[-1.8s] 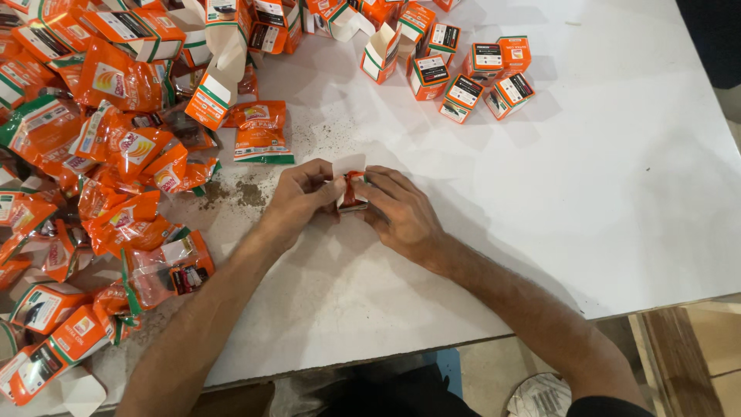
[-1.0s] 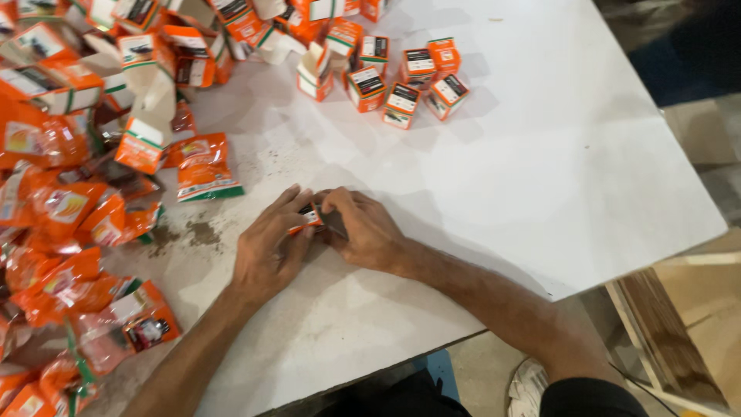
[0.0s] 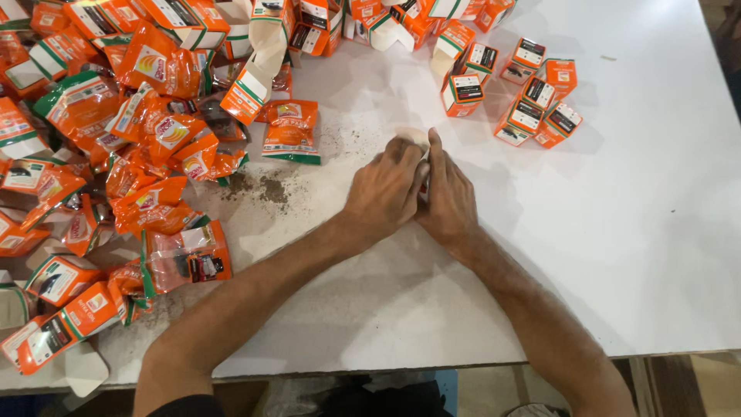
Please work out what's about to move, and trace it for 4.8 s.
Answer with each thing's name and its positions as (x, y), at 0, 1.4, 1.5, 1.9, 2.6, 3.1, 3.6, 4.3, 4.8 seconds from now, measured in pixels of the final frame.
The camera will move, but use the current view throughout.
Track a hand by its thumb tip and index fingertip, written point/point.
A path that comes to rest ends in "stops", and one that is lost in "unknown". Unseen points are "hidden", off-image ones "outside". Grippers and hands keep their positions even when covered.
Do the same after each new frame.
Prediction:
small orange carton: (417, 156) (370, 202) (369, 199) (371, 197) (382, 200) (373, 200) (492, 107) stops
small orange carton: (247, 94) (247, 94) (247, 94) (247, 94) (247, 94) (247, 94) (354, 164) (381, 196) (377, 203)
orange plastic packet: (291, 130) (367, 196) (367, 194) (366, 194) hidden hidden hidden hidden hidden
orange plastic packet: (280, 81) (280, 81) (280, 81) (280, 81) (280, 81) (280, 81) (280, 81) (314, 145) (373, 198)
left hand: (418, 179)/(417, 150) (364, 195)/(347, 174) (368, 201)/(353, 166) (363, 205)/(366, 191) (377, 215)/(378, 198) (370, 234)/(375, 212) (351, 189)/(344, 146) (308, 154)/(306, 135) (373, 220)/(378, 194)
right hand: (410, 188)/(439, 128) (378, 228)/(387, 186) (374, 230)/(389, 180) (378, 223)/(378, 189) (380, 224)/(400, 187) (378, 221)/(382, 167) (371, 216)/(394, 154) (371, 222)/(383, 184) (376, 225)/(380, 185)

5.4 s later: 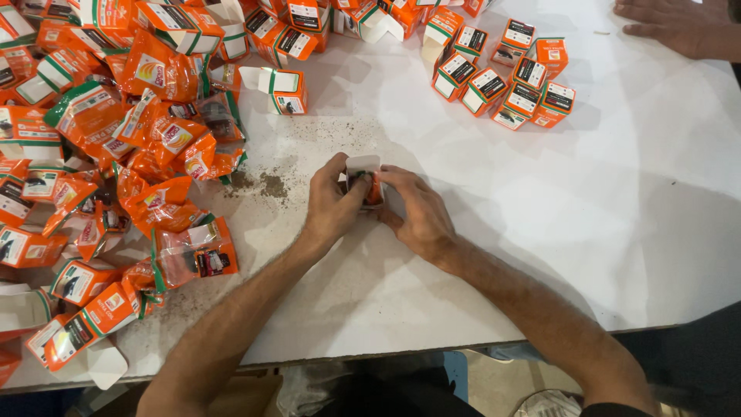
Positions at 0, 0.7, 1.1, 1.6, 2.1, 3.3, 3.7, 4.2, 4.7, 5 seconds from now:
small orange carton: (364, 188) (367, 193) (368, 191) (377, 193) (471, 108) stops
small orange carton: (286, 91) (286, 91) (286, 91) (286, 91) (371, 185) (345, 206) (354, 206) (354, 197) (355, 195) (359, 205)
orange and clear plastic packet: (196, 254) (196, 254) (196, 254) (196, 254) (196, 254) (347, 219) (364, 203) (357, 200) hidden hidden
left hand: (366, 177)/(360, 179) (364, 198)/(372, 173) (373, 210)/(369, 194) (368, 221)/(369, 212) (361, 205)/(381, 177) (329, 229)/(334, 203) (356, 207)/(356, 193) (355, 184)/(346, 188) (358, 192)/(346, 194) (361, 226)/(358, 201)
right hand: (375, 213)/(380, 172) (374, 213)/(378, 186) (376, 213)/(396, 182) (380, 213)/(379, 166) (369, 223)/(375, 157) (359, 237)/(355, 194) (360, 231)/(362, 184) (365, 222)/(365, 181) (367, 219)/(366, 199) (375, 220)/(380, 188)

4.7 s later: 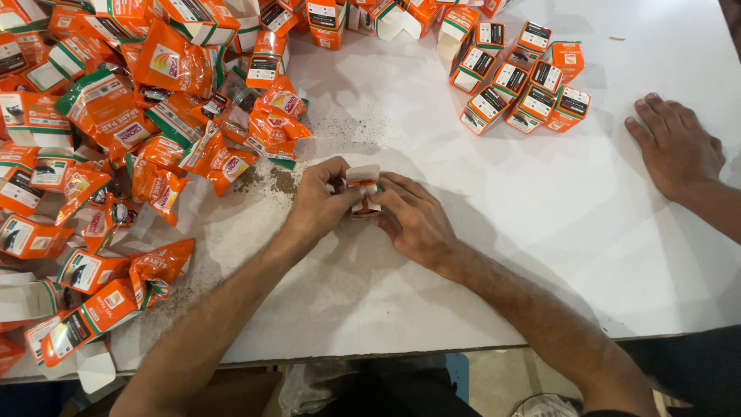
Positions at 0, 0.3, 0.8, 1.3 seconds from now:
small orange carton: (364, 195) (367, 205) (369, 202) (496, 111)
left hand: (366, 191)/(355, 193) (369, 226)/(368, 200) (358, 227)/(361, 219) (337, 33)/outside
right hand: (375, 219)/(375, 199) (382, 220)/(389, 188) (371, 225)/(377, 176) (401, 184)/(423, 131)

